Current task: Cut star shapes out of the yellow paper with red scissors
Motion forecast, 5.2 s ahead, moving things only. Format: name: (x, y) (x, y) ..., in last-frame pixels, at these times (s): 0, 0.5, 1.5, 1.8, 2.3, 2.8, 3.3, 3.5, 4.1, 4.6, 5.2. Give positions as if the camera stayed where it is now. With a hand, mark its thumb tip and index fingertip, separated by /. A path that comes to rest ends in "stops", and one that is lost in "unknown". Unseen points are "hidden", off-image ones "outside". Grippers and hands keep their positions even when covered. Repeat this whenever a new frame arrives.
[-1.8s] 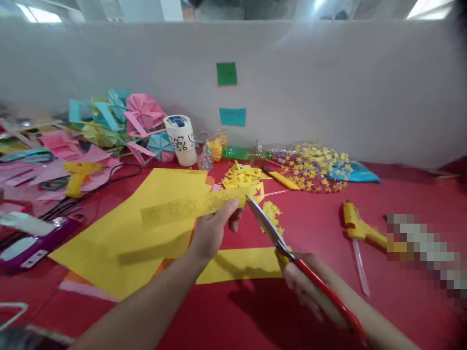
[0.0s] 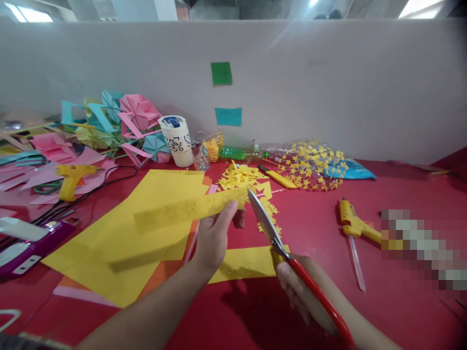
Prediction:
yellow paper strip with drawn stars: (194, 209) (210, 192) (215, 185) (221, 185) (224, 187) (225, 188) (212, 191) (215, 195) (215, 197) (216, 181) (233, 186)
left hand: (234, 201)/(242, 216) (235, 198)/(242, 217) (237, 199)/(235, 220) (236, 201)/(232, 211) (234, 200)/(229, 211) (234, 200)/(229, 210) (241, 203)/(241, 220) (243, 203)/(244, 222) (244, 203)/(246, 221) (239, 200)/(241, 210) (237, 200)/(235, 208)
right hand: (269, 260)/(291, 283) (275, 264)/(283, 288) (271, 267)/(293, 286) (274, 267)/(296, 287) (273, 266)/(297, 286) (271, 271)/(297, 286) (274, 271)/(292, 286) (278, 266)/(285, 291) (266, 268)/(285, 287) (269, 261)/(294, 283) (273, 265)/(292, 283)

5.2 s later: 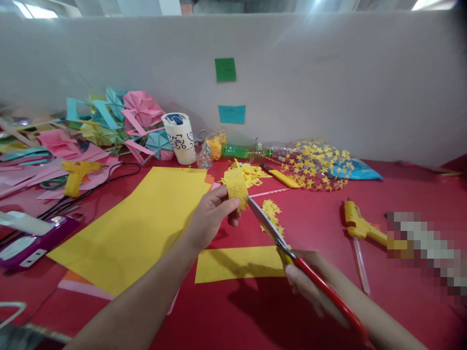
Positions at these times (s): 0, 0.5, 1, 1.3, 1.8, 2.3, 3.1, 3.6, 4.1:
yellow paper strip with drawn stars: (236, 185) (237, 186) (242, 185) (247, 186) (249, 185) (250, 186) stops
left hand: (240, 199)/(238, 207) (239, 201)/(242, 205) (240, 198)/(240, 205) (238, 197)/(241, 180) (237, 201)/(245, 188) (238, 203)/(249, 190) (238, 203)/(248, 191) (236, 204)/(248, 192) (235, 205)/(248, 195)
right hand: (277, 265)/(295, 284) (277, 267)/(294, 286) (275, 267)/(296, 287) (274, 263)/(294, 286) (280, 271)/(297, 292) (278, 270)/(299, 288) (280, 274)/(299, 291) (277, 268)/(302, 287) (276, 271)/(299, 290)

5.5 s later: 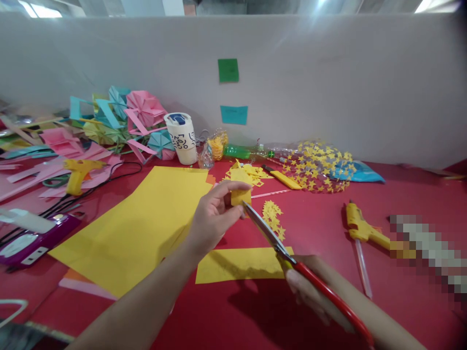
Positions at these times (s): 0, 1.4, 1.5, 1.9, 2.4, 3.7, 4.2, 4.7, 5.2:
yellow paper strip with drawn stars: (242, 197) (236, 175) (236, 175) (243, 180) (262, 193) (278, 205) (281, 210) (268, 207) (262, 203)
left hand: (245, 206)/(251, 187) (244, 202)/(251, 190) (244, 203)/(251, 190) (238, 198)/(246, 187) (242, 195)/(243, 207) (245, 200)/(246, 208) (242, 199)/(244, 210) (241, 199)/(242, 212) (242, 200)/(237, 203)

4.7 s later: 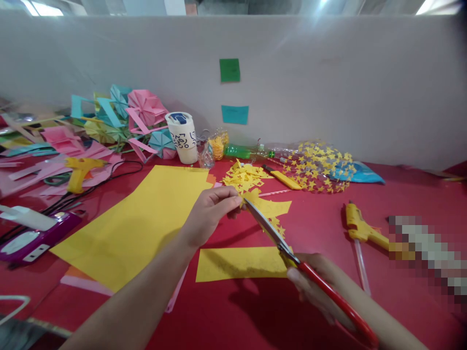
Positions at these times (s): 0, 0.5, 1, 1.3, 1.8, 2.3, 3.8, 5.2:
red-handled scissors: (293, 259) (293, 260) (294, 261) (293, 261) (293, 263) (291, 264) (308, 239) (329, 222)
yellow paper strip with drawn stars: (269, 206) (262, 203) (257, 202) (257, 202) (258, 201) (253, 203) (243, 204) (280, 233)
left hand: (242, 198)/(243, 211) (243, 199)/(237, 202) (250, 209)/(241, 209) (249, 211)/(241, 209) (249, 212)/(242, 209) (249, 211)/(238, 213) (246, 202)/(241, 205) (260, 230)/(267, 219)
right hand: (278, 268)/(295, 289) (281, 271)/(297, 291) (292, 276)/(299, 295) (295, 276)/(303, 295) (287, 277)/(298, 296) (277, 275)/(299, 297) (296, 244)/(303, 271) (296, 237)/(299, 252)

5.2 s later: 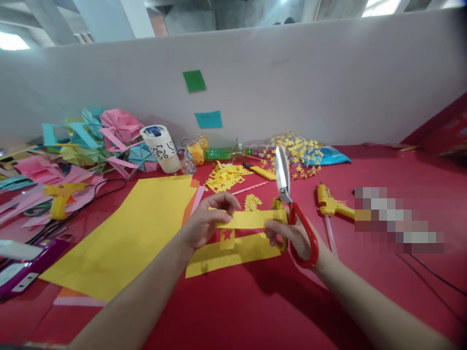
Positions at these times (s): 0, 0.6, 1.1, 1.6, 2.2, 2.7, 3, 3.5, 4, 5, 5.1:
red-handled scissors: (290, 202) (316, 196) (289, 207) (280, 212) (263, 236) (261, 236) (259, 237) (256, 239) stops
yellow paper strip with drawn stars: (250, 220) (275, 197) (245, 218) (230, 230) (181, 218) (185, 216) (189, 222) (190, 227) stops
left hand: (231, 220)/(236, 209) (223, 221)/(233, 220) (256, 223)/(253, 232) (253, 229)/(255, 251) (214, 195)/(221, 212) (213, 196)/(222, 209) (220, 201)/(224, 219) (219, 201)/(224, 221) (219, 203)/(225, 224) (220, 202)/(228, 219) (220, 203)/(228, 221)
right hand: (265, 220)/(270, 233) (285, 204)/(291, 221) (264, 223)/(271, 242) (258, 229)/(267, 240) (250, 250)/(270, 258) (249, 253)/(270, 260) (247, 251)/(267, 261) (245, 245)/(258, 265) stops

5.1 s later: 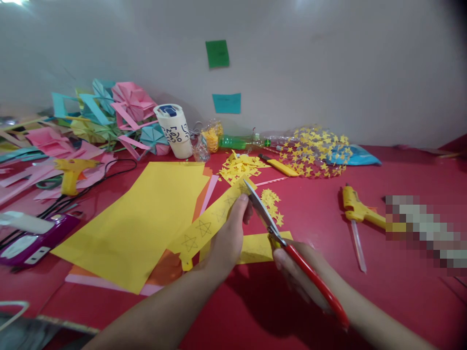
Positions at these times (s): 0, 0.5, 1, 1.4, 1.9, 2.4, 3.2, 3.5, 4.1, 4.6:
red-handled scissors: (281, 241) (280, 241) (296, 225) (293, 234) (289, 240) (288, 241) (289, 241) (288, 242) (286, 243) (285, 245)
yellow paper strip with drawn stars: (210, 222) (211, 220) (236, 200) (238, 206) (254, 217) (254, 217) (231, 202) (225, 199) (212, 191) (201, 186)
left hand: (242, 197)/(248, 216) (242, 196)/(247, 214) (288, 250)/(281, 265) (243, 189)/(240, 198) (250, 196)/(238, 213) (249, 197)/(240, 213) (236, 188)/(234, 196) (256, 204)/(258, 223) (235, 191)/(242, 212) (233, 189)/(235, 208)
right hand: (269, 245)/(284, 269) (267, 248)/(285, 270) (287, 233)/(298, 257) (287, 243)/(300, 262) (284, 250)/(290, 269) (282, 248)/(290, 273) (280, 250)/(293, 272) unknown

